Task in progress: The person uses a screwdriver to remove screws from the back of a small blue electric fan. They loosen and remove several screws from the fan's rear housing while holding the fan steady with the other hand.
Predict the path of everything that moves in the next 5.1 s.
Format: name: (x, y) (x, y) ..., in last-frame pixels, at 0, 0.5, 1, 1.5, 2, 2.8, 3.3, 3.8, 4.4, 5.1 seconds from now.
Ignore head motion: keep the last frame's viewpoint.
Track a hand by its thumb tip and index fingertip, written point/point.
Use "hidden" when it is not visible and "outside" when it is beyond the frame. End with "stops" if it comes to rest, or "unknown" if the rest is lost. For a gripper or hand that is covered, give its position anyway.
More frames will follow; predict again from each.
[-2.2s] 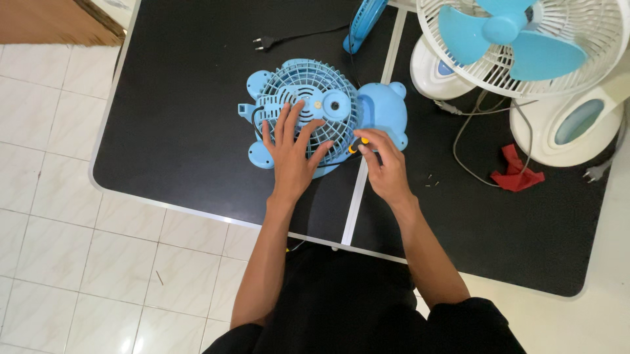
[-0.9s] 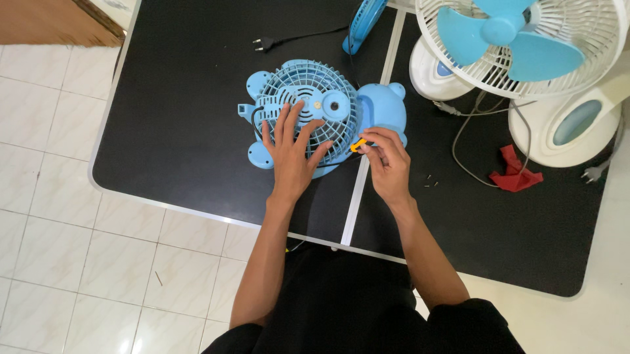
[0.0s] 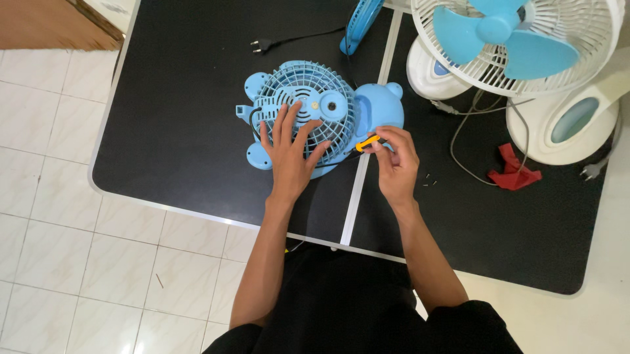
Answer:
yellow and black screwdriver: (368, 143) (381, 143) (397, 146) (416, 151) (446, 164) (470, 198) (466, 194) (442, 179) (409, 155) (413, 138)
small metal screw: (348, 154) (351, 155) (362, 157) (376, 160) (396, 173) (436, 190) (435, 188) hidden hidden hidden
left hand: (330, 146)/(320, 127) (323, 143)/(317, 131) (362, 169)/(360, 143) (374, 167)/(374, 156) (392, 173)/(394, 166) (432, 193)/(429, 191) (432, 190)/(428, 187) (425, 185)/(426, 174) (360, 155)/(357, 130) (365, 168)/(368, 155)
right hand: (374, 142)/(377, 131) (391, 143)/(396, 128) (414, 144)/(419, 130) (431, 152)/(438, 138) (462, 163)/(471, 149) (479, 186)/(490, 178) (473, 183)/(484, 174) (447, 165)/(453, 156) (409, 140)/(406, 133) (416, 137)/(424, 124)

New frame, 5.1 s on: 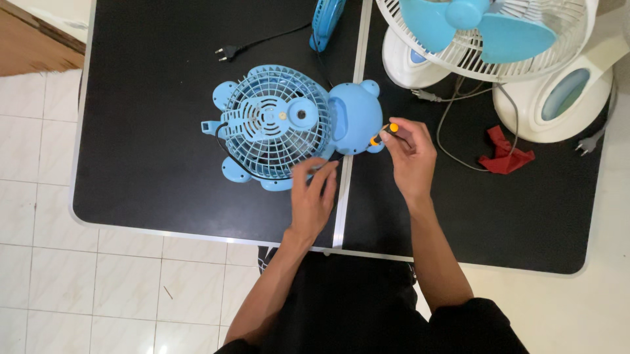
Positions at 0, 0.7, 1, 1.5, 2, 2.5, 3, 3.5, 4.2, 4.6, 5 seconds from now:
yellow and black screwdriver: (381, 137) (366, 142) (365, 146) (365, 147) (367, 143) (366, 148) stops
left hand: (335, 173)/(335, 160) (344, 168)/(335, 138) (344, 169)/(335, 139) (344, 170)/(336, 139) (342, 165)/(346, 152) (325, 152)/(334, 132) (323, 152)/(334, 134) stops
right hand: (383, 135)/(390, 121) (360, 147)/(367, 133) (356, 149)/(368, 139) (355, 151)/(368, 141) (356, 147)/(370, 140) (356, 151)/(370, 143) (359, 151)/(359, 136) (367, 151)/(363, 138) (358, 152)/(360, 146) (360, 154)/(354, 140) (369, 150)/(360, 139)

